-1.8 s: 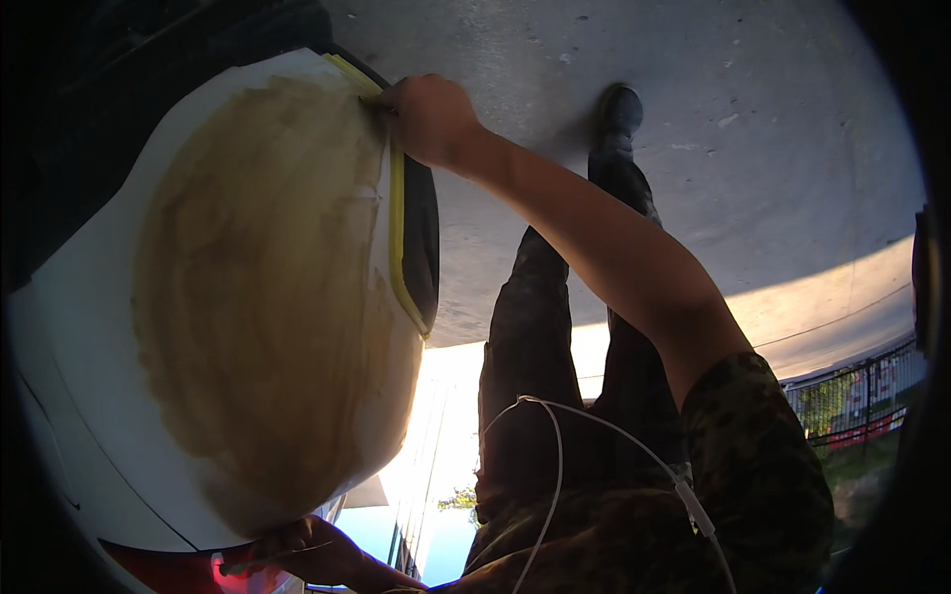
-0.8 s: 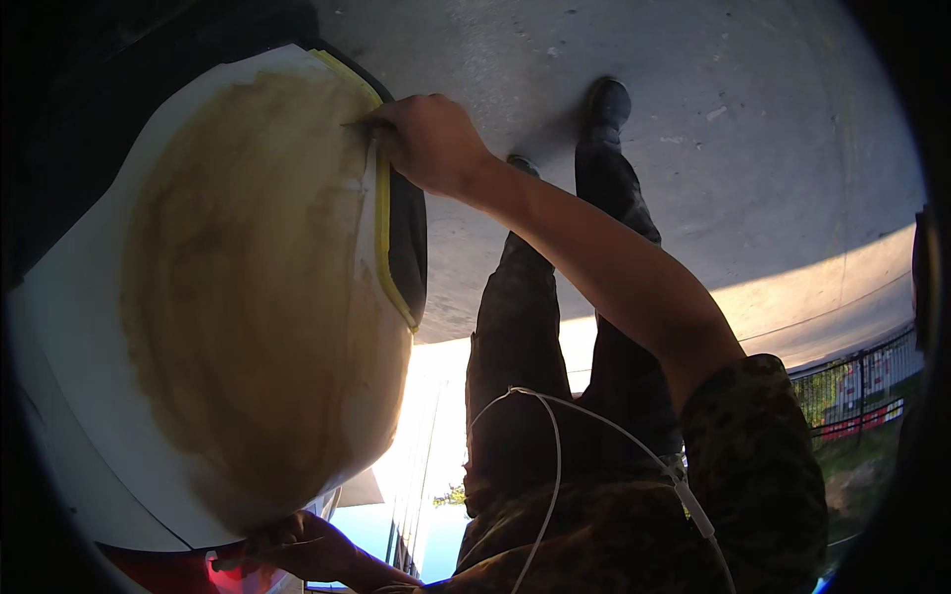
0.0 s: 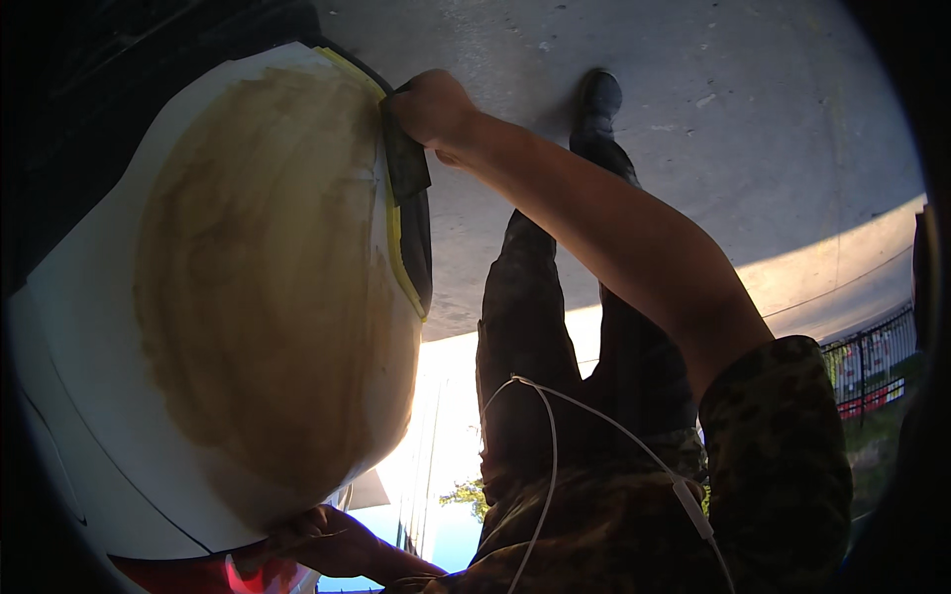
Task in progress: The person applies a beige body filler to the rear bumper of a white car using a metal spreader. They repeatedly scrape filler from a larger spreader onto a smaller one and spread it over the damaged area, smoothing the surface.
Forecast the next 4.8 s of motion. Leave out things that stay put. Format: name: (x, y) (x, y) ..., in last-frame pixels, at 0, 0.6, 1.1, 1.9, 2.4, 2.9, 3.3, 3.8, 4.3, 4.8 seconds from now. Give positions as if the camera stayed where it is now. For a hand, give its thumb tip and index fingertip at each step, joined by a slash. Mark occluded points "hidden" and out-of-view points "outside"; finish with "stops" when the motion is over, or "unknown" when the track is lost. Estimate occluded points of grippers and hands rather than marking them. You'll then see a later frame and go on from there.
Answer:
small rectangular metal spreader: (406, 151) (419, 139) (404, 141) (412, 138) (418, 173) (402, 130) (420, 149) (405, 129) (407, 145) (408, 119)
left hand: (271, 551)/(254, 529) (273, 541)/(275, 523) (272, 550)/(255, 537) (271, 549)/(259, 528) (275, 549)/(257, 534) (272, 552)/(280, 536) (273, 548)/(271, 527) (279, 551)/(277, 540) (277, 551)/(276, 535) (287, 555)/(258, 538)
right hand: (387, 107)/(391, 116) (396, 98)/(404, 101) (385, 100)/(391, 101) (391, 95)/(397, 99) (400, 127)/(404, 128) (380, 88)/(386, 93) (392, 109)/(399, 114) (389, 87)/(396, 94) (391, 102)/(396, 109) (384, 76)/(397, 84)

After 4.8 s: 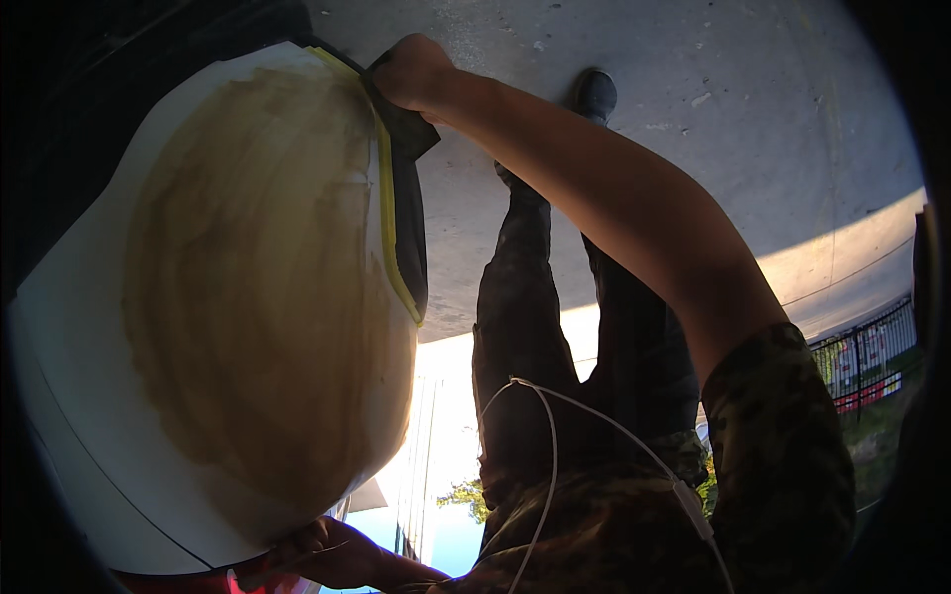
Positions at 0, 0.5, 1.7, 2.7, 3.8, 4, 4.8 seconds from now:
small rectangular metal spreader: (401, 122) (412, 140) (402, 142) (397, 171) (409, 181) (390, 175) (386, 268)
large metal spreader with beige filler: (278, 551) (280, 549) (277, 550) (257, 531) (262, 526) (260, 527) (248, 505)
left hand: (288, 563)/(258, 547) (288, 560)/(258, 543) (281, 547)/(262, 530) (286, 508)/(246, 537) (298, 500)/(244, 534) (295, 500)/(243, 535) (268, 537)/(230, 506)
right hand: (377, 78)/(389, 86) (382, 98)/(388, 97) (364, 106)/(367, 103) (391, 125)/(378, 133) (398, 157)/(386, 168) (379, 135)/(373, 146) (389, 252)/(383, 252)

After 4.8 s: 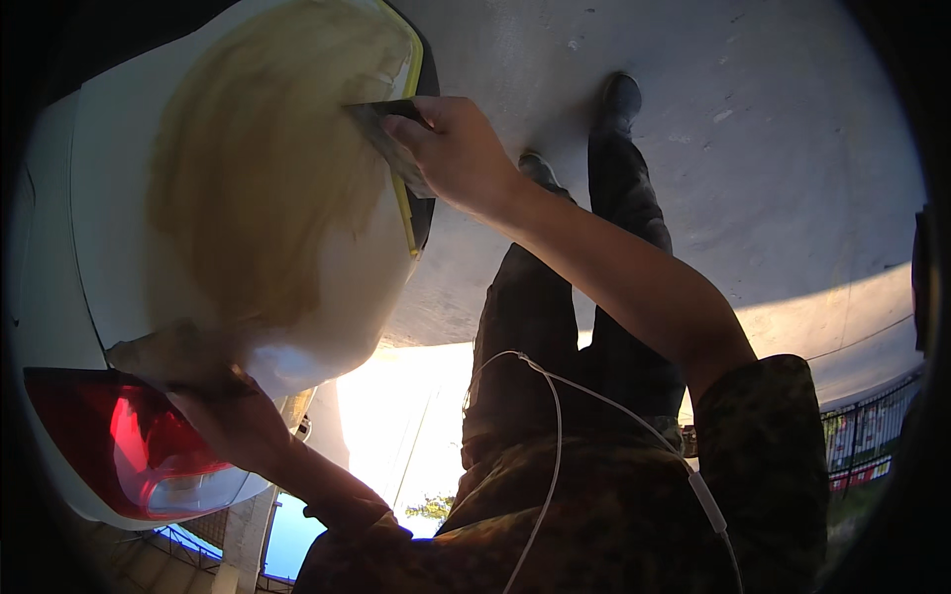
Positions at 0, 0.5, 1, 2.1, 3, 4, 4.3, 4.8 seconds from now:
small rectangular metal spreader: (389, 144) (543, 288) (589, 385) (630, 386) (613, 396) (615, 368) (639, 402) (620, 426)
large metal spreader with beige filler: (178, 361) (352, 301) (591, 359) (644, 399) (622, 392) (595, 403) (593, 413) (589, 414)
left hand: (182, 400)/(161, 359) (350, 348)/(324, 296) (568, 372)/(569, 363) (629, 407)/(637, 396) (612, 397)/(610, 394) (579, 411)/(580, 399) (569, 419)/(583, 408) (573, 419)/(580, 408)
right hand: (395, 123)/(391, 133) (579, 288)/(556, 265) (596, 388)/(604, 383) (646, 384)/(649, 370) (619, 398)/(624, 388) (629, 363)/(623, 357) (635, 404)/(643, 403) (609, 423)/(609, 433)

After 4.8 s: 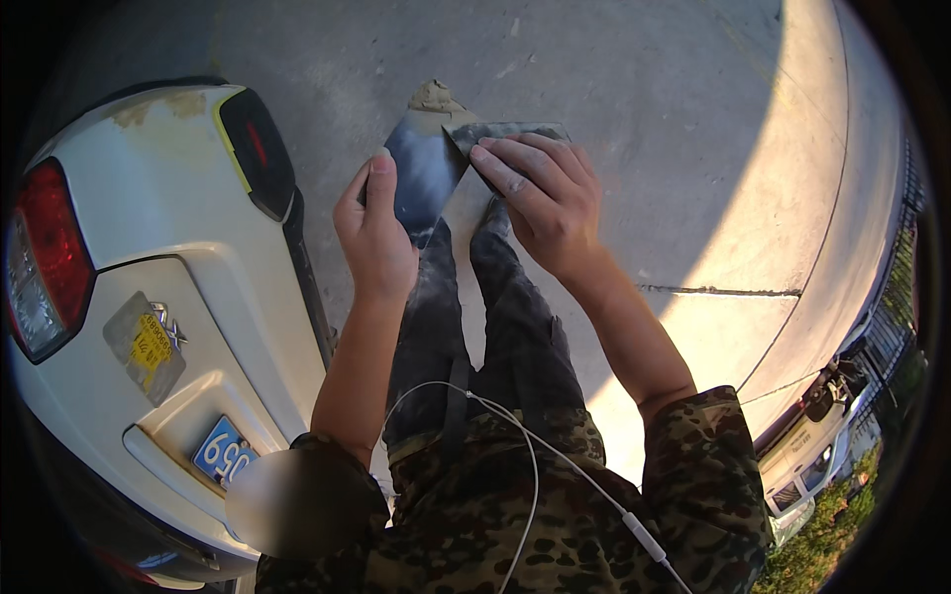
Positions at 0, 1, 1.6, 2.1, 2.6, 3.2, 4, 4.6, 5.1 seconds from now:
small rectangular metal spreader: (498, 143) (465, 131) (294, 161) (240, 143) (233, 149) (168, 159) (203, 121) (244, 154) (237, 153)
large metal spreader with beige filler: (426, 160) (409, 161) (178, 233) (128, 264) (126, 289) (138, 294) (124, 283) (121, 278) (123, 287)
left hand: (374, 153)/(407, 164) (360, 154)/(399, 162) (139, 261)/(158, 228) (138, 277)/(96, 282) (149, 295)/(96, 309) (146, 298)/(108, 317) (146, 290)/(98, 304) (145, 287)/(95, 295) (141, 293)/(97, 309)
right hand: (506, 179)/(480, 154) (473, 176)/(437, 148) (294, 130)/(288, 141) (236, 124)/(237, 130) (231, 131)/(234, 132) (173, 169)/(168, 150) (204, 110)/(206, 119) (242, 136)/(240, 150) (232, 141)/(232, 150)

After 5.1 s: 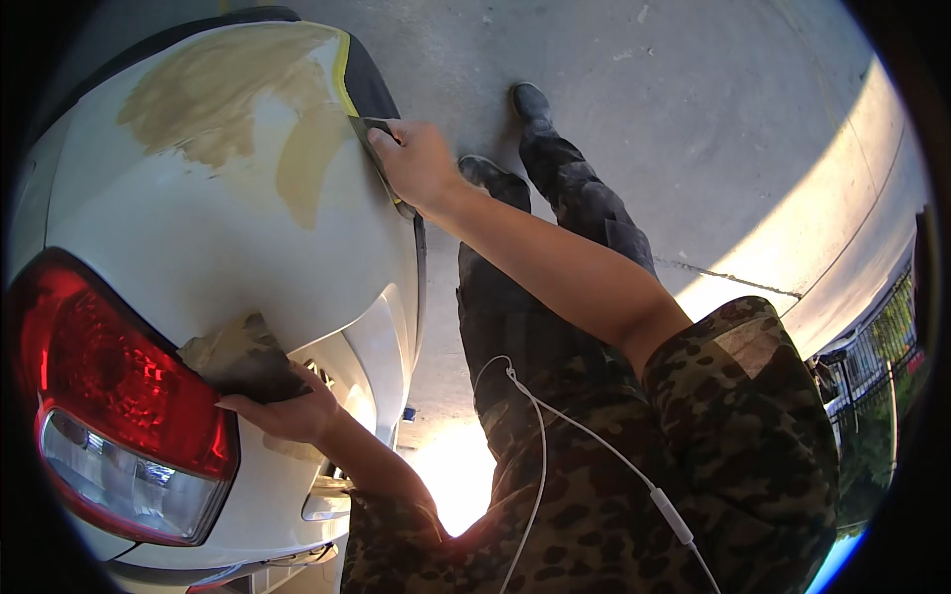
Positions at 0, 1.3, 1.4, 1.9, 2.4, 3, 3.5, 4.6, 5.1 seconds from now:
small rectangular metal spreader: (376, 156) (358, 157) (351, 179) (382, 197) (373, 227) (380, 174) (350, 261) (369, 153) (353, 193)
right hand: (370, 141)/(364, 146) (361, 166)/(351, 154) (356, 190)/(343, 167) (389, 217)/(376, 190) (362, 249)/(364, 215) (375, 164)/(372, 172) (369, 280)/(357, 251) (374, 176)/(367, 151) (371, 199)/(358, 173)

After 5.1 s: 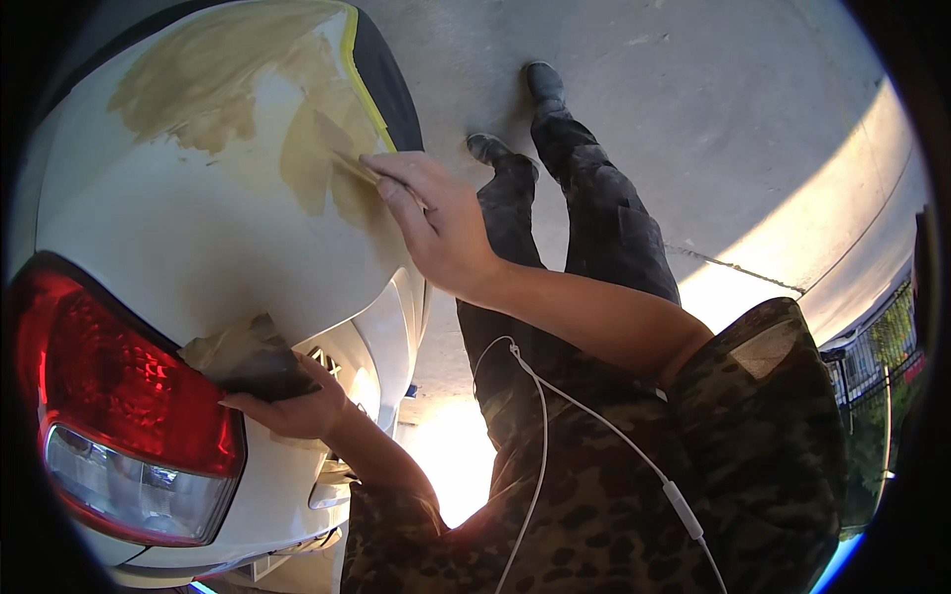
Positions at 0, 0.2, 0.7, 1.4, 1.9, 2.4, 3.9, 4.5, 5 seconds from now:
small rectangular metal spreader: (366, 174) (364, 96) (341, 233) (355, 133) (401, 133) (396, 184) (659, 63) (667, 123) (696, 27)
large metal spreader with beige filler: (247, 359) (247, 359) (252, 364) (246, 361) (244, 360) (252, 359) outside (583, 13) (539, 37)
left hand: (286, 349)/(212, 393) (289, 350)/(214, 392) (290, 348)/(214, 398) (285, 349)/(211, 393) (284, 351)/(210, 391) (292, 352)/(219, 395) (647, 28)/(612, 3) (541, 18)/(543, 30) (460, 49)/(500, 33)
right hand: (385, 181)/(371, 152) (374, 96)/(365, 89) (370, 253)/(342, 222) (365, 143)/(359, 127) (403, 114)/(400, 123) (396, 168)/(391, 172) (661, 55)/(662, 38) (667, 97)/(660, 93) (692, 98)/(695, 38)

